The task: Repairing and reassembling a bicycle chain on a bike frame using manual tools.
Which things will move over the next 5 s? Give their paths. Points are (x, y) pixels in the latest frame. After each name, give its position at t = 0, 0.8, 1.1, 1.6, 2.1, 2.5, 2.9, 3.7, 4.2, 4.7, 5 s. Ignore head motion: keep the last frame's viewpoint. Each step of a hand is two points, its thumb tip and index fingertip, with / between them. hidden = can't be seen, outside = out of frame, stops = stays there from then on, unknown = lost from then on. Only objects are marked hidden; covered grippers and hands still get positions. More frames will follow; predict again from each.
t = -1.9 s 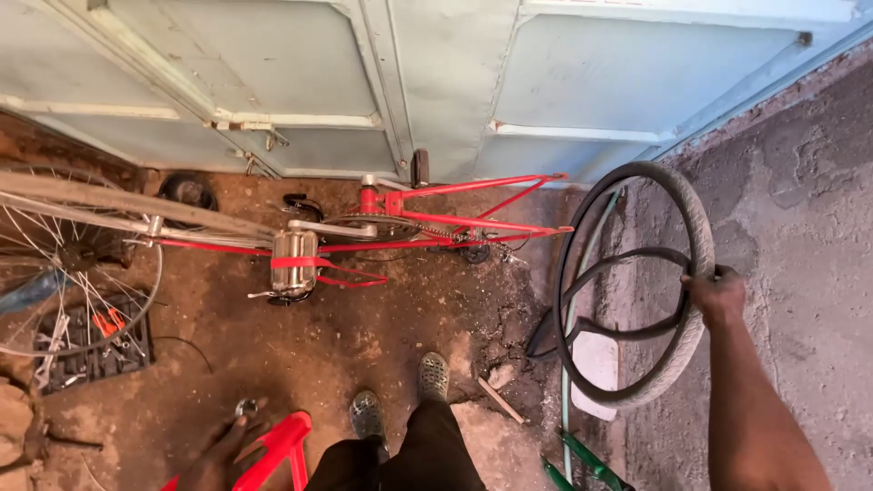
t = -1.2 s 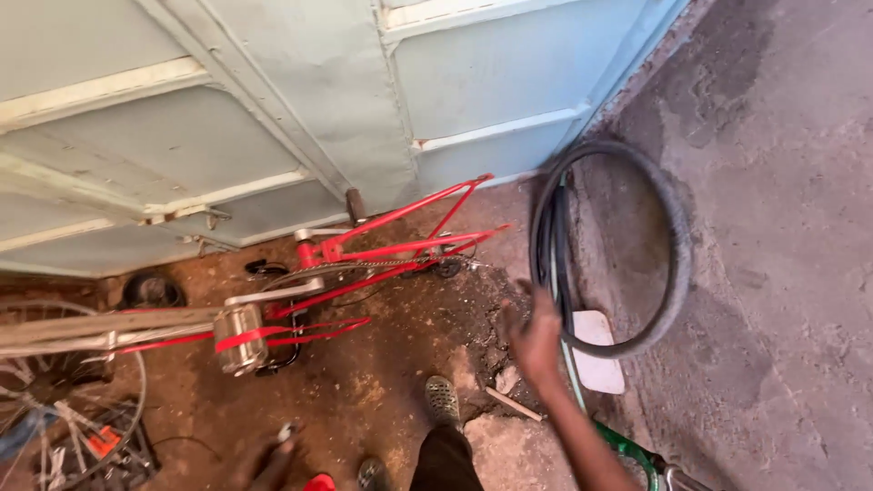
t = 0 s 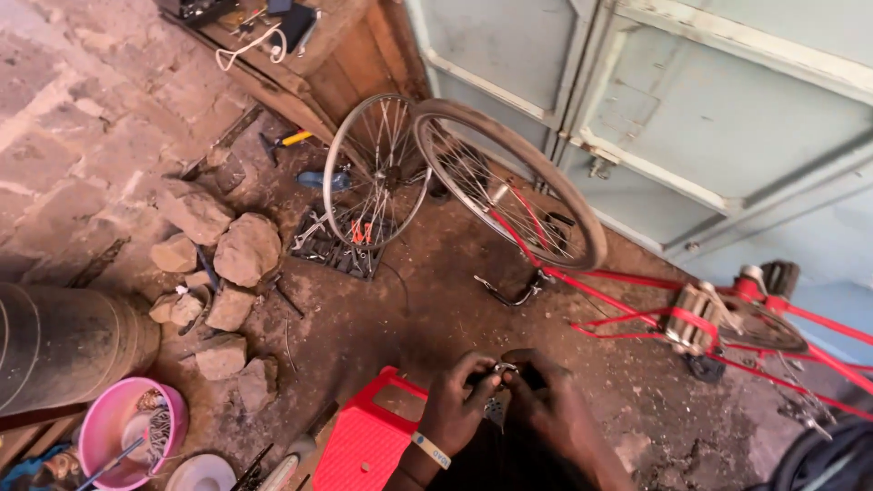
small metal nut: (503, 370) (371, 210) (383, 223) hidden hidden hidden hidden hidden hidden hidden hidden
folding hex key set: hidden hidden hidden (351, 253) (351, 253) (351, 253) (351, 253) (354, 256) (336, 267) (340, 283) (346, 285)
left hand: (497, 377)/(499, 368) (339, 222)/(343, 217) (316, 233)/(322, 230) (207, 257)/(215, 254) (249, 285)/(256, 280) (300, 287)/(303, 284) (299, 272)/(302, 271) (303, 271)/(307, 272) (302, 273)/(305, 271) (306, 280)/(309, 278) (293, 276)/(295, 272)
right hand: (508, 376)/(505, 365) (372, 208)/(373, 208) (379, 228)/(383, 223) (268, 243)/(269, 245) (275, 259)/(274, 261) (337, 266)/(338, 267) (340, 270)/(342, 270) (350, 260)/(368, 261) (337, 281)/(335, 285) (329, 294)/(345, 292) (340, 289)/(347, 289)

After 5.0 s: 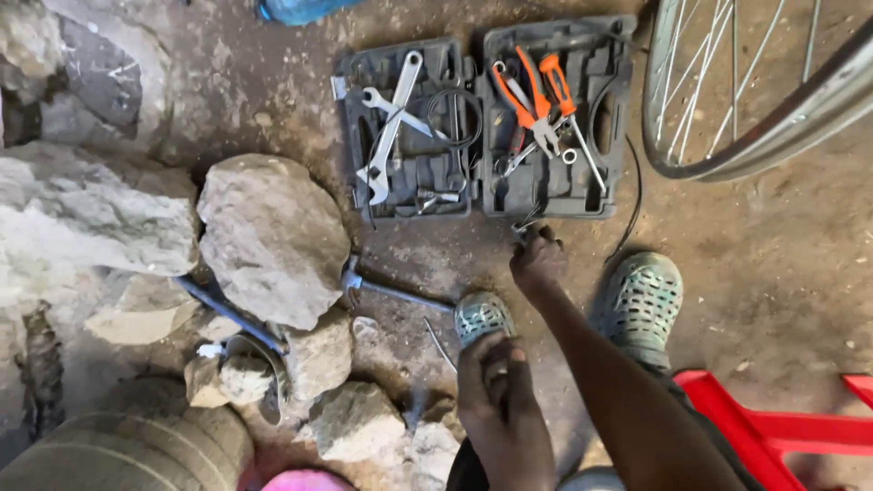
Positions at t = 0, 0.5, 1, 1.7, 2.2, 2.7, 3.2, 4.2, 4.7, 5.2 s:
folding hex key set: (524, 230) (622, 365) outside outside (496, 319) (497, 308) (509, 305) (492, 261) (502, 262) (577, 261)
silver ring wrench: (518, 158) (518, 158) (518, 158) (518, 158) (518, 158) (518, 158) (526, 152) (523, 268) (558, 284) (656, 309)
orange-handled pliers: (528, 101) (528, 101) (528, 101) (528, 101) (520, 105) (498, 87) stops
left hand: (511, 355)/(505, 337) (619, 389)/(593, 357) outside outside (522, 315)/(519, 306) (519, 313)/(518, 303) (533, 310)/(530, 301) (494, 291)/(525, 301) (507, 288)/(534, 305) (594, 318)/(587, 325)
right hand: (515, 245)/(525, 236) (631, 319)/(622, 340) (778, 466)/(768, 453) (661, 311)/(659, 314) (535, 165)/(556, 135) (513, 173)/(519, 144) (550, 143)/(551, 122) (574, 274)/(560, 285) (620, 291)/(589, 295) (714, 342)/(678, 341)

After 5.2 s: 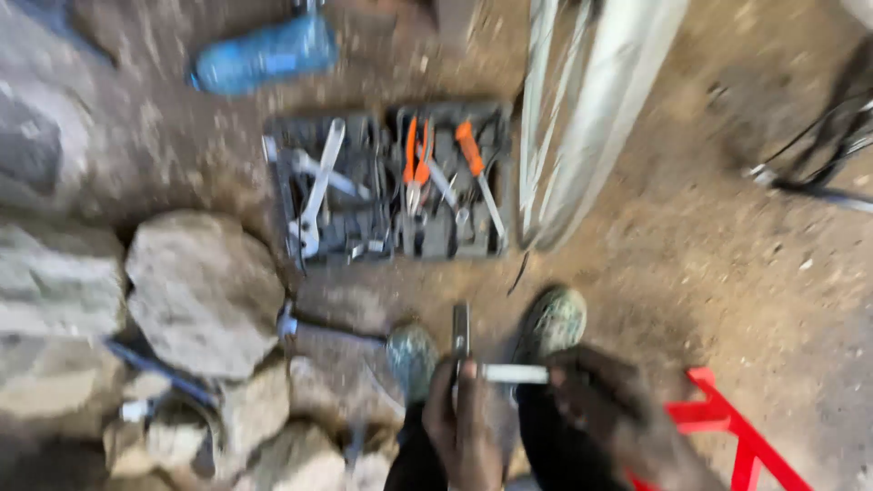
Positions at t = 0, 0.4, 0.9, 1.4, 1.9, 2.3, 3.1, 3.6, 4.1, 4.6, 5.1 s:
folding hex key set: (461, 341) outside hidden hidden hidden hidden hidden hidden outside outside outside
silver ring wrench: (513, 374) hidden hidden hidden hidden hidden hidden hidden outside hidden hidden

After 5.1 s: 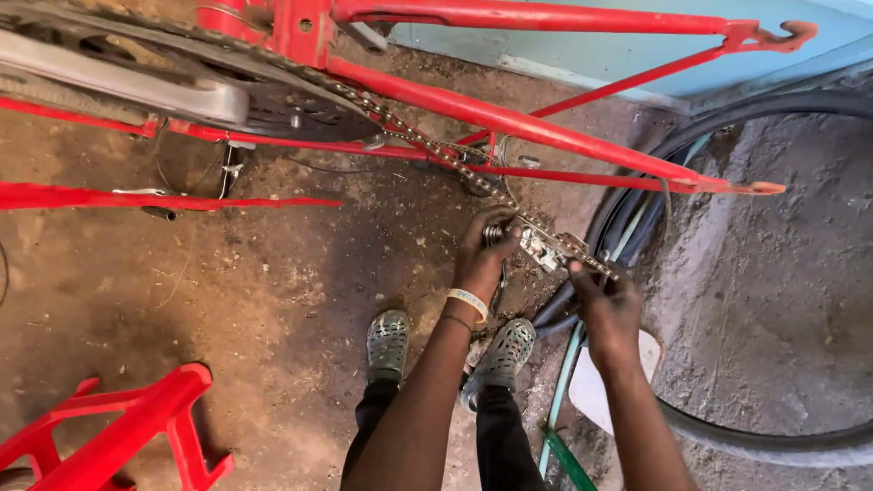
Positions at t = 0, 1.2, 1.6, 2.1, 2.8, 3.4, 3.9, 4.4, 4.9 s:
silver rear derailleur: (544, 250) (545, 249) (540, 250) (527, 234) (528, 238) (515, 240) (523, 242) (517, 235) (514, 242)
left hand: (521, 230)/(514, 212) (522, 232)/(502, 210) (517, 233)/(506, 213) (506, 236)/(495, 215) (512, 233)/(498, 212) (506, 236)/(500, 216) (507, 236)/(497, 215) stops
right hand: (569, 269)/(579, 276) (529, 264)/(520, 264) (531, 267)/(514, 272) (532, 261)/(518, 273) (528, 271)/(508, 276) (526, 256)/(528, 263) (518, 267)/(499, 272) (530, 261)/(523, 269) (524, 259)/(522, 267)

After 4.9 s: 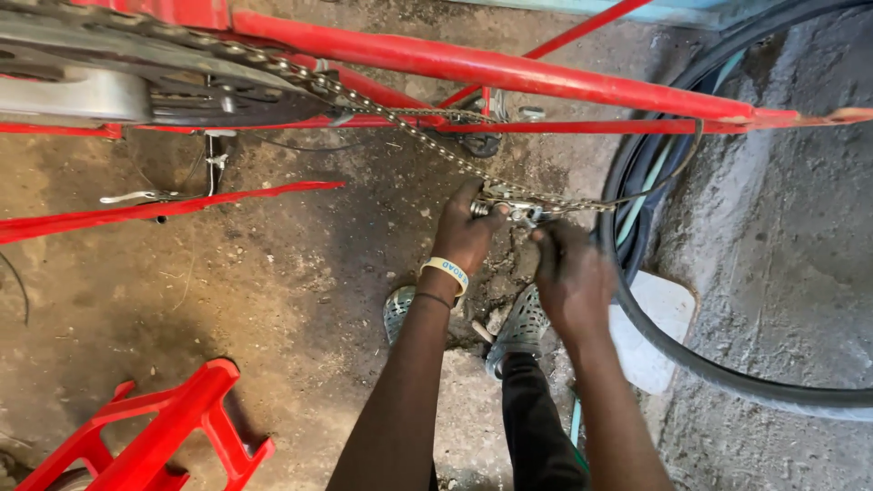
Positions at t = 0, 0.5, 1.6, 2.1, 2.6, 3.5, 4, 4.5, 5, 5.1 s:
folding hex key set: (480, 209) (487, 206) (481, 207) (464, 230) (478, 230) (456, 233) (470, 237) (478, 225) (486, 230) (485, 237)
silver ring wrench: (536, 220) (546, 225) (540, 224) (538, 225) (536, 229) (524, 221) (524, 220) (535, 234) (544, 237) (545, 240)
left hand: (504, 203)/(491, 179) (511, 207)/(502, 183) (500, 216)/(488, 182) (502, 218)/(495, 220) (495, 224)/(497, 214) (483, 224)/(481, 218) (498, 223)/(498, 218) (497, 222)/(505, 213) (501, 232)/(514, 218) (501, 237)/(512, 217)
right hand: (530, 231)/(529, 240) (520, 221)/(539, 219) (523, 216)/(522, 208) (511, 217)/(518, 200) (521, 223)/(524, 209) (504, 219)/(513, 218) (504, 227)/(509, 227) (509, 235)/(509, 237) (513, 226)/(531, 234) (508, 229)/(523, 238)

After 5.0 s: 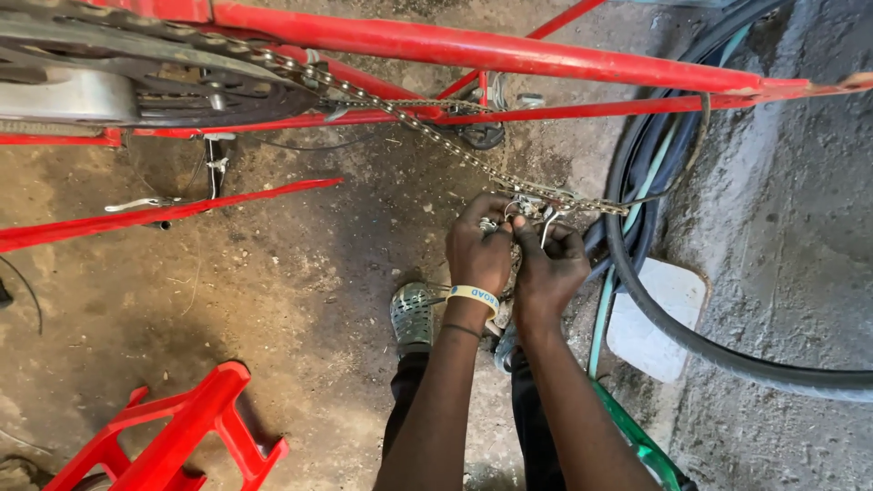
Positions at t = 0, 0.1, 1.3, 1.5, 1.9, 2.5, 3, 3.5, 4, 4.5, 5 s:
folding hex key set: (488, 225) (487, 232) (486, 242) (485, 238) (489, 244) (511, 309) (478, 240) (493, 233) (489, 254) (470, 253) hidden
silver ring wrench: (547, 229) (548, 233) (547, 241) (536, 240) (526, 225) (550, 247) (555, 249) (551, 237) (567, 242) (541, 281) (526, 231)
left hand: (503, 226)/(516, 211) (503, 231)/(514, 210) (503, 230)/(515, 217) (504, 224)/(517, 216) (509, 229)/(521, 223) (507, 251)/(505, 246) (502, 228)/(502, 218) (511, 232)/(520, 221) (507, 244)/(512, 254) (497, 236)/(501, 229) (486, 234)/(504, 215)
right hand: (516, 220)/(534, 227) (510, 223)/(526, 231) (528, 252)/(524, 252) (532, 251)/(531, 247) (524, 247)/(520, 243) (518, 240)/(521, 235) (529, 250)/(522, 260) (524, 231)/(520, 243) (526, 232)/(530, 232) (502, 276)/(496, 279) (517, 240)/(520, 227)

